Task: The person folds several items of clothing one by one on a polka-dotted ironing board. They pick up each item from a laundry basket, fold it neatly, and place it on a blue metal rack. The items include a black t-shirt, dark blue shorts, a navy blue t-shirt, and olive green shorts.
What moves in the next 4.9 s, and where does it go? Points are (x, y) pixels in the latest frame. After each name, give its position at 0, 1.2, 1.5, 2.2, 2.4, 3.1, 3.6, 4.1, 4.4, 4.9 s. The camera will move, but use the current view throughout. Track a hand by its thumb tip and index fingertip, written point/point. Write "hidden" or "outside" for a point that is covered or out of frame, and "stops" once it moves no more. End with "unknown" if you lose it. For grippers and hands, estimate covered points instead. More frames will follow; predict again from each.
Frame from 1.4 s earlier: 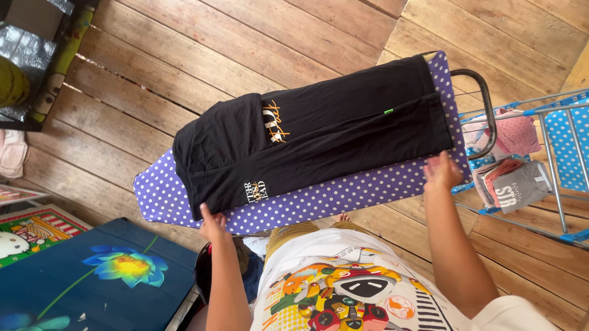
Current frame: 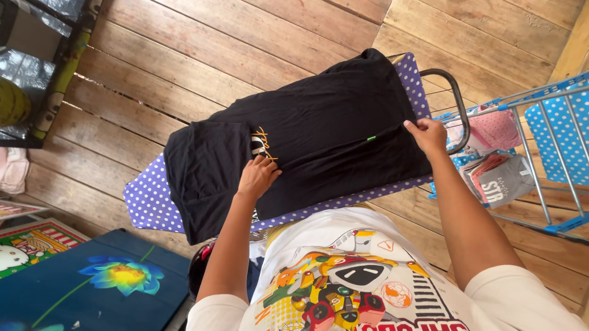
black printed t-shirt: (299, 143) (269, 156) (260, 156) (260, 155) (273, 155) (275, 148) (280, 151) (282, 153) (285, 160) (267, 142)
left hand: (280, 172)/(274, 169) (192, 226)/(168, 219) (170, 176)/(151, 168) (179, 235)/(181, 227) (189, 224)/(184, 219) (174, 212)/(168, 209) (164, 135)/(159, 141) (157, 136)/(154, 142) (165, 138)/(156, 150) (126, 141)/(124, 123)
right hand: (407, 124)/(417, 129) (358, 162)/(371, 137) (269, 152)/(262, 144) (249, 210)/(240, 204) (255, 195)/(256, 195) (262, 193)/(265, 192) (355, 57)/(357, 50) (362, 49)/(363, 57) (354, 45)/(354, 53) (375, 59)/(371, 47)

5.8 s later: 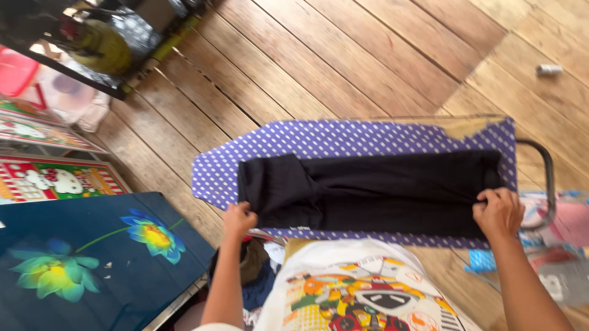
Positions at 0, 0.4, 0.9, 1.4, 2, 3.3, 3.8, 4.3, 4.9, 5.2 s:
black printed t-shirt: (368, 193) (370, 199) (372, 192) (351, 184) (374, 190) (370, 192) (348, 200) (328, 196) (329, 194) (318, 196)
left hand: (251, 213)/(248, 208) (261, 186)/(253, 190) (254, 183)/(254, 188) (233, 159)/(226, 167) (288, 169)/(277, 162) (426, 222)/(409, 201) (320, 193)/(323, 183) (291, 196)/(280, 188) (269, 198)/(262, 196) (295, 190)/(325, 197)
right hand: (482, 203)/(481, 199) (309, 189)/(313, 174) (315, 188)/(323, 188) (354, 165)/(356, 158) (399, 178)/(413, 158) (503, 183)/(517, 195) (370, 197)/(381, 174) (362, 194)/(365, 172) (367, 188)/(389, 179) (341, 223)/(334, 204)

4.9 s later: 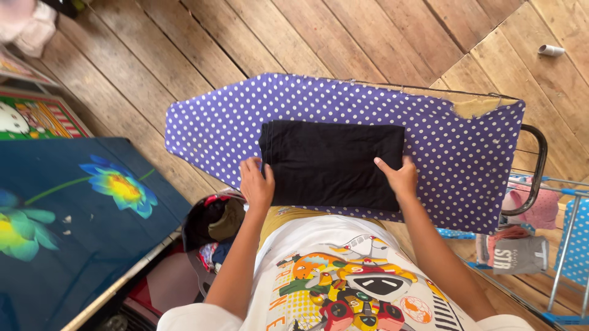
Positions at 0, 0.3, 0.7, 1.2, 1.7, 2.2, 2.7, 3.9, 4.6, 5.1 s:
black printed t-shirt: (333, 165) (327, 168) (354, 137) (351, 132) (348, 149) (507, 213) outside outside outside outside
left hand: (267, 165)/(260, 162) (298, 158)/(329, 168) (260, 142)/(293, 131) (274, 143)/(273, 146) (299, 180)/(314, 173) (437, 157)/(463, 159) outside outside outside outside
right hand: (375, 162)/(397, 154) (352, 201)/(346, 180) (426, 192)/(413, 184) (383, 192)/(386, 189) (388, 177)/(394, 172) (519, 250)/(510, 227) outside outside outside outside

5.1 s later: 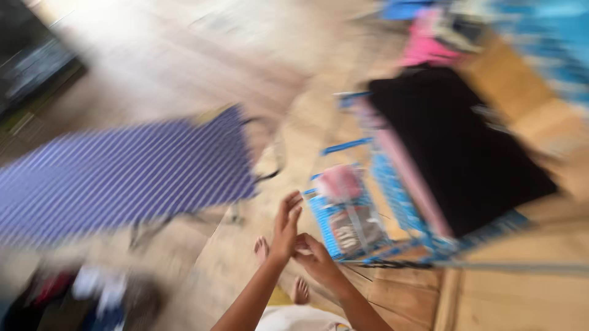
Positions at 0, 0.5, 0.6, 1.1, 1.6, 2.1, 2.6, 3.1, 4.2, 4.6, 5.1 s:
navy blue pleated garment: hidden (107, 313) (107, 313) (107, 313) (107, 313) (107, 313) (107, 313) (107, 313) (91, 324) (96, 318) outside
white garment: (101, 287) (101, 287) (101, 287) (101, 287) (101, 287) (83, 288) (91, 287) (76, 294) (107, 281) stops
left hand: (298, 207)/(297, 193) (175, 303)/(172, 297) (152, 326)/(149, 318) outside outside outside outside outside outside outside outside
right hand: (291, 252)/(289, 241) (204, 291)/(199, 287) (179, 315)/(175, 311) outside (91, 293)/(89, 284) (76, 299)/(84, 299) (102, 285)/(103, 283) (106, 284)/(109, 285) (102, 310)/(99, 308) (113, 303)/(112, 308) outside

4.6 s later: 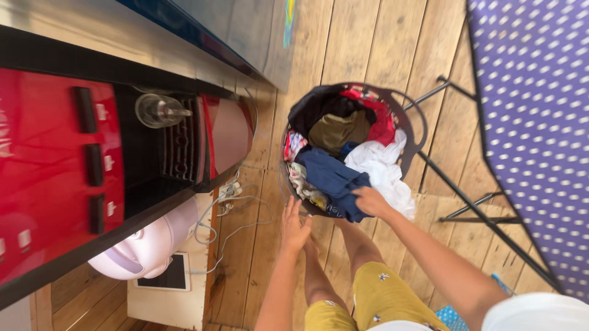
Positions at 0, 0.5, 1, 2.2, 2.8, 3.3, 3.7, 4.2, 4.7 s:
navy blue pleated garment: (333, 181) (312, 218) (400, 252) hidden outside outside outside outside outside
left hand: (309, 216)/(300, 200) (327, 249)/(297, 219) (353, 244)/(344, 229) unknown
right hand: (361, 200)/(351, 194) (331, 250)/(313, 240) (465, 217)/(436, 193) unknown

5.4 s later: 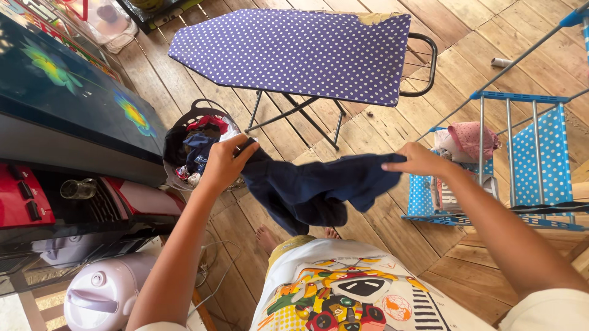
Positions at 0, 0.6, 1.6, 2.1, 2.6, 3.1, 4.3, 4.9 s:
navy blue pleated garment: (318, 187) (341, 170) (352, 70) (352, 68) (344, 86) (346, 85) (267, 77) (263, 109)
left hand: (257, 147)/(249, 147) (270, 206)/(268, 183) outside (292, 77)/(285, 83) (280, 88)/(271, 91) (303, 54)/(295, 55) (273, 30)/(279, 38) (243, 118)/(244, 95)
right hand: (385, 169)/(398, 166) (402, 134)/(410, 126) (445, 7)/outside (401, 95)/(422, 85) (396, 129)/(408, 129) (384, 58)/(400, 59) (298, 58)/(278, 52) (286, 81)/(273, 63)

